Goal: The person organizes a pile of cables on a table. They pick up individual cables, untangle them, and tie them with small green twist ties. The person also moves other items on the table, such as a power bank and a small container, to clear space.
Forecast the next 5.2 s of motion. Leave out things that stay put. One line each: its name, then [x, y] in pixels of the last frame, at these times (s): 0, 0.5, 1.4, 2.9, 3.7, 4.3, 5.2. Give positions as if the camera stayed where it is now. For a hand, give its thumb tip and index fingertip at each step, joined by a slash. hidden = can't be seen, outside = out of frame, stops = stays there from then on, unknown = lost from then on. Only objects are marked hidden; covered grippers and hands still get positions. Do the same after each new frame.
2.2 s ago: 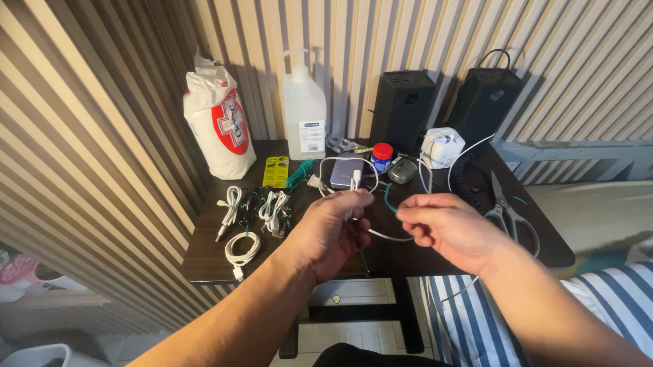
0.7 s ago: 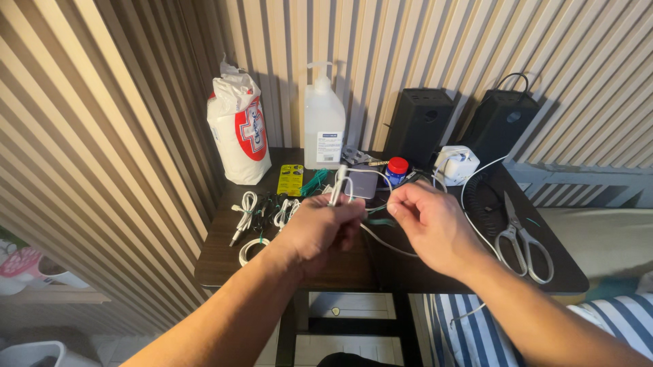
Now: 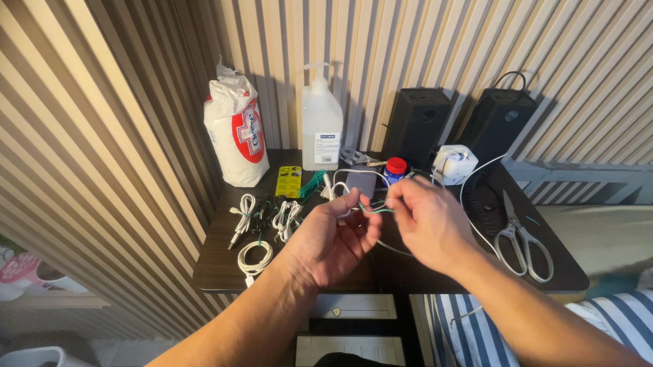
short white USB cable: [336, 193] [325, 191] [355, 211] [363, 190] [358, 198] [357, 208] [356, 221]
green twist tie: [377, 210] [370, 203] hidden hidden hidden hidden [358, 226]
left hand: [349, 191]/[360, 203] [344, 196]/[352, 204] [364, 223]/[360, 238] [354, 187]/[356, 191] [359, 206]/[354, 211] [343, 264]/[343, 264] [345, 220]/[346, 221]
right hand: [394, 203]/[394, 199] [396, 206]/[399, 203] [434, 201]/[435, 198] [371, 197]/[365, 207] [372, 207]/[361, 190] [355, 260]/[348, 256] [368, 230]/[365, 223]

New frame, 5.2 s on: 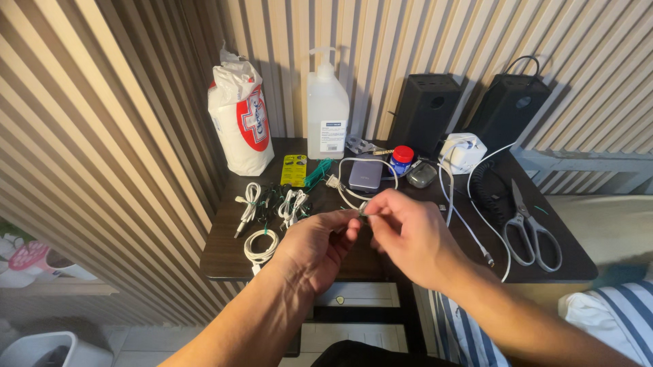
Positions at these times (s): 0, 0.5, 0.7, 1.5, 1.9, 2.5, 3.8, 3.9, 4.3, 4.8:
short white USB cable: [361, 212] [349, 227] [350, 210] [327, 228] [282, 196] hidden hidden hidden [278, 209] [278, 209]
green twist tie: [363, 217] [355, 210] [351, 215] [334, 235] hidden hidden hidden hidden hidden hidden
white two-prong power cord: [352, 202] [352, 202] [352, 202] [352, 202] [352, 202] [399, 156] [529, 14] [482, 60] [432, 22] [466, 113]
left hand: [350, 211]/[351, 212] [349, 217]/[348, 220] [346, 212]/[345, 212] [330, 241]/[332, 238] [284, 205]/[282, 202] [319, 180]/[312, 173] [394, 91]/[401, 123] [338, 48]/[354, 87] [264, 6]/[267, 76] outside
right hand: [374, 222]/[371, 215] [365, 229]/[363, 221] [361, 216]/[365, 213] [343, 236]/[347, 236] [354, 222]/[359, 220] [415, 178]/[417, 177] [596, 50]/[596, 46] [545, 81]/[547, 73] [565, 3]/outside [522, 107]/[517, 104]

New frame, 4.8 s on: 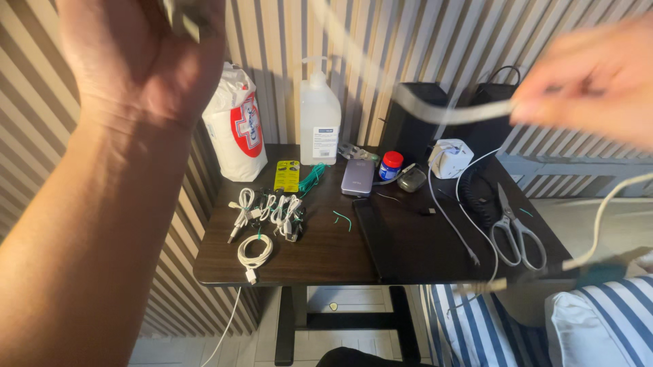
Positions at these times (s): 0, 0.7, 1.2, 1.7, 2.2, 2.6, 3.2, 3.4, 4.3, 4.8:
white two-prong power cord: [439, 114] [448, 73] [356, 153] [390, 191] [351, 162] [355, 144] [395, 186] [380, 171] [367, 189] [377, 210]
left hand: outside [334, 162]/[356, 164] [300, 59]/[341, 47] [373, 177]/[387, 205] [312, 96]/[354, 92] [307, 73]/[339, 79] [385, 161]/[410, 189] [344, 109]/[384, 117] [370, 160]/[393, 206] [385, 191]/[390, 203]
right hand: [501, 113]/[498, 111] [503, 66]/[492, 83] [390, 183]/[387, 182] [398, 187]/[395, 193] [392, 176]/[384, 173] [407, 190]/[400, 182] [409, 148]/[406, 152] [400, 139]/[386, 141] [382, 172]/[377, 189] [389, 165]/[384, 158]

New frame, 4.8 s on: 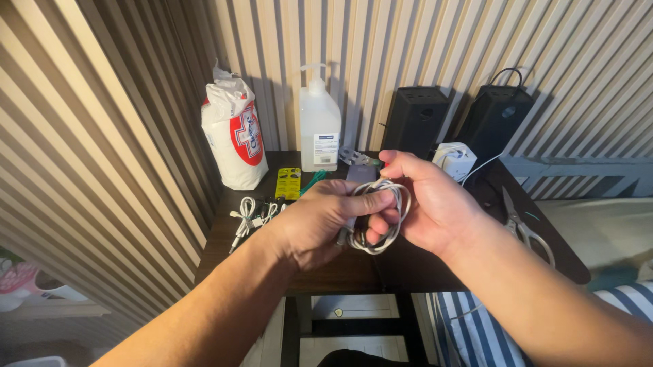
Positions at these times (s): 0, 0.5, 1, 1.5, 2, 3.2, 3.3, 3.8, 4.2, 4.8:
white two-prong power cord: [377, 214] [374, 198] [379, 184] [377, 202] [361, 213] [257, 207] [254, 196] [357, 153] [361, 154] [327, 156]
bundle of green twist-tie wire: [315, 180] [315, 180] [315, 180] [315, 180] [315, 180] [305, 192] [319, 164] [386, 164] [388, 162] [375, 170]
left hand: [385, 195]/[390, 206] [382, 204]/[389, 204] [379, 181]/[381, 207] [374, 219]/[366, 214] [375, 241]/[359, 247] [278, 196]/[283, 217] [279, 189]/[282, 217] [384, 160]/[380, 161] [391, 167]/[386, 167] [361, 158]/[360, 154]
right hand: [388, 169]/[382, 162] [383, 161]/[379, 173] [385, 154]/[377, 150] [371, 185]/[369, 210] [352, 196]/[357, 207] [321, 188]/[318, 184] [329, 168]/[327, 166] [403, 143]/[402, 145] [404, 165]/[399, 172] [436, 177]/[435, 176]

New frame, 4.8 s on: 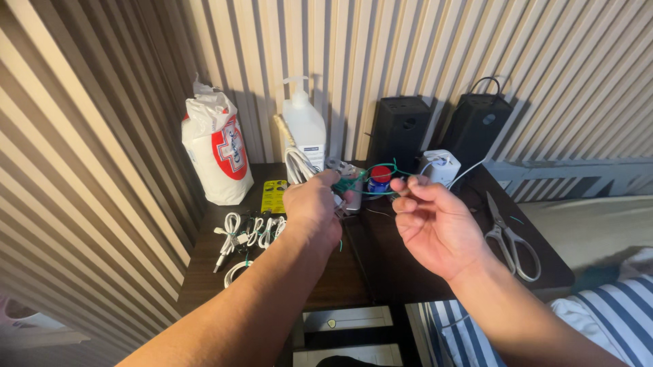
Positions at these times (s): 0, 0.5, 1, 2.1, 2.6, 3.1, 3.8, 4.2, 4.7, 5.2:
white two-prong power cord: [304, 171] [322, 192] [302, 194] [336, 194] [312, 185] [300, 175] [347, 218] [376, 221] [346, 206] [356, 202]
bundle of green twist-tie wire: [350, 186] [364, 210] [343, 206] [372, 210] [343, 206] [317, 200] [295, 198] stops
gray-handled scissors: [502, 229] [502, 229] [502, 229] [427, 274] [437, 273] [496, 234] [494, 240] stops
green twist tie: hidden hidden hidden hidden [434, 268] [434, 268] [434, 268] [403, 247] [356, 215] [352, 207]
left hand: [338, 172]/[338, 168] [353, 196]/[351, 189] [335, 194]/[335, 195] [361, 201]/[355, 192] [336, 195]/[330, 191] [320, 187]/[314, 195] [369, 224]/[348, 249] [390, 253]/[386, 241] [355, 225]/[351, 248] [351, 228]/[347, 224]
right hand: [413, 189]/[412, 188] [424, 211]/[413, 218] [459, 211]/[459, 224] [426, 257]/[403, 306] [426, 269]/[433, 299] [490, 246]/[511, 244] [425, 254]/[424, 254] [379, 235]/[365, 229] [368, 222]/[360, 217] [352, 228]/[340, 213]

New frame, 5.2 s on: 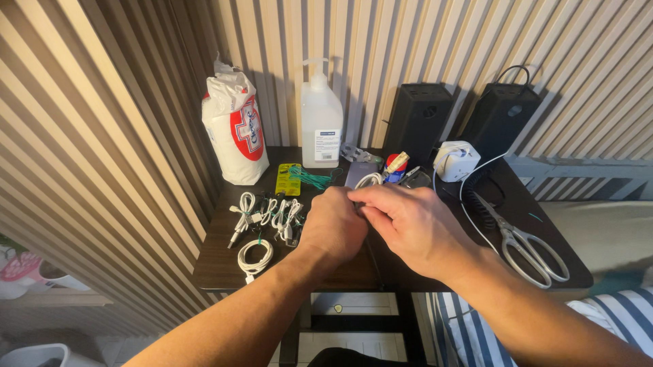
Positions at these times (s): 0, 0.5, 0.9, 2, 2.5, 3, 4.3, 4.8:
white two-prong power cord: [369, 186] [360, 176] [374, 183] [378, 170] [374, 174] [378, 167] [394, 165] [390, 189]
green twist tie: [365, 191] [362, 182] [381, 180] [381, 171] [382, 166] [390, 167] [394, 179] [395, 187]
left hand: [363, 211]/[359, 208] [373, 195]/[377, 204] [372, 163]/[381, 193] [373, 153]/[384, 186] [368, 153]/[380, 178] [377, 161]/[387, 181] [390, 189]/[398, 167] [389, 202]/[384, 158]
right hand: [365, 210]/[354, 194] [373, 184]/[373, 183] [398, 178]/[395, 177] [394, 180]/[392, 171] [394, 168]/[393, 168] [389, 175]/[391, 167] [411, 171]/[411, 180] [404, 189]/[409, 199]

